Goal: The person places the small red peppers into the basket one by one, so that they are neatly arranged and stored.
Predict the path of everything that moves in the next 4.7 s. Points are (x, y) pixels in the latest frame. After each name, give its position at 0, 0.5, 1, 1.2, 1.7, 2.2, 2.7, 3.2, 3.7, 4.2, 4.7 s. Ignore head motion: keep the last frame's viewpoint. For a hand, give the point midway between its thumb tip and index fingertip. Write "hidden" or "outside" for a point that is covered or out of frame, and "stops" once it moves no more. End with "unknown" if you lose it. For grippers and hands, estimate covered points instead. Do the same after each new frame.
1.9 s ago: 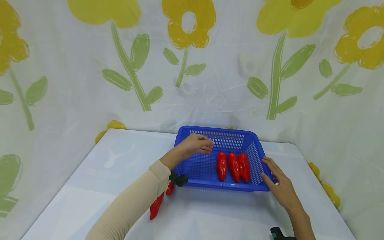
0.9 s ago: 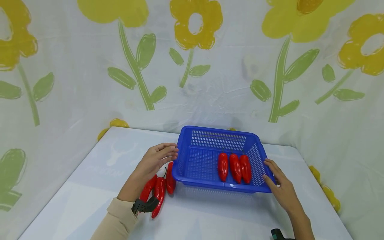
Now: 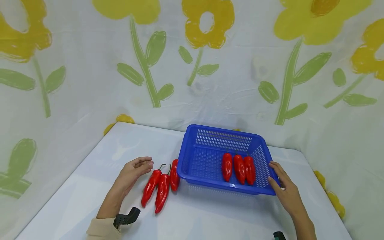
small red pepper: (151, 187) (151, 187) (150, 188) (149, 188) (151, 172) (161, 159) (180, 149) (194, 147) (201, 148) (209, 153) (214, 157)
left hand: (150, 162) (149, 176) (151, 182) (151, 182) (150, 168) (158, 153) (177, 144) (192, 142) (201, 143) (209, 148) (214, 153)

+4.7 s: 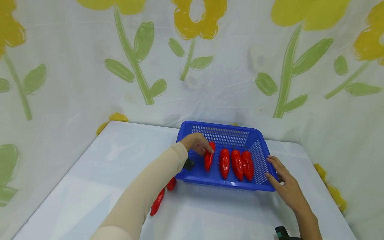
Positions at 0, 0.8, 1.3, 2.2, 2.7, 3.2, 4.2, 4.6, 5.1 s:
small red pepper: (209, 155) (218, 164) stops
small red pepper: (158, 199) (158, 199) (158, 199) (158, 199) (158, 199) (158, 199) (156, 196) (153, 196) (150, 188)
left hand: (210, 151) (219, 158) (215, 150) (190, 141) (163, 153) (157, 163) (156, 184) (155, 189) (151, 180)

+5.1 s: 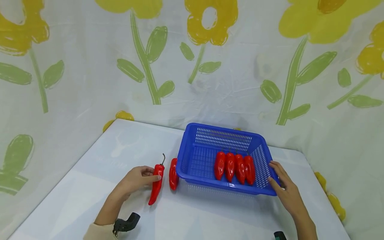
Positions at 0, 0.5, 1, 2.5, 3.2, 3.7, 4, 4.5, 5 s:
small red pepper: (157, 183) (162, 168) (173, 155) (207, 145) (209, 152) (210, 156) (210, 158) (210, 161) (211, 162)
left hand: (156, 177) (160, 160) (172, 146) (206, 139) (210, 148) (210, 149) (210, 151) stops

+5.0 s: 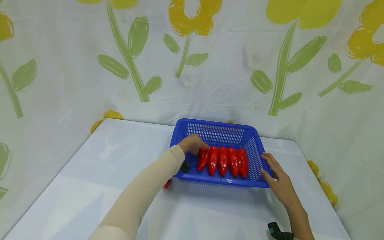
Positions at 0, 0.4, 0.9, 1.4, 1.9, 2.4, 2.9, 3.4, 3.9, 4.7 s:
small red pepper: (167, 183) (167, 183) (167, 183) (167, 183) (167, 183) (167, 183) (156, 174) (156, 172) (150, 165) (154, 151)
left hand: (204, 148) (205, 143) (197, 139) (182, 135) (164, 140) (161, 152) (162, 163) (161, 168) (154, 162) (161, 145)

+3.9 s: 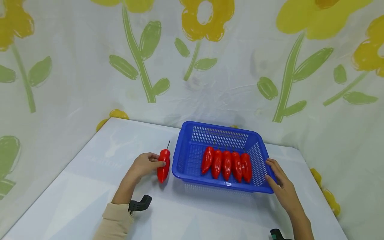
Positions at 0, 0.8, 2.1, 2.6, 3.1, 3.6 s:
small red pepper: (163, 165) (173, 151) (202, 145) (203, 148) (200, 153) (201, 157)
left hand: (160, 163) (168, 146) (198, 144) (199, 146) (197, 149) (197, 153)

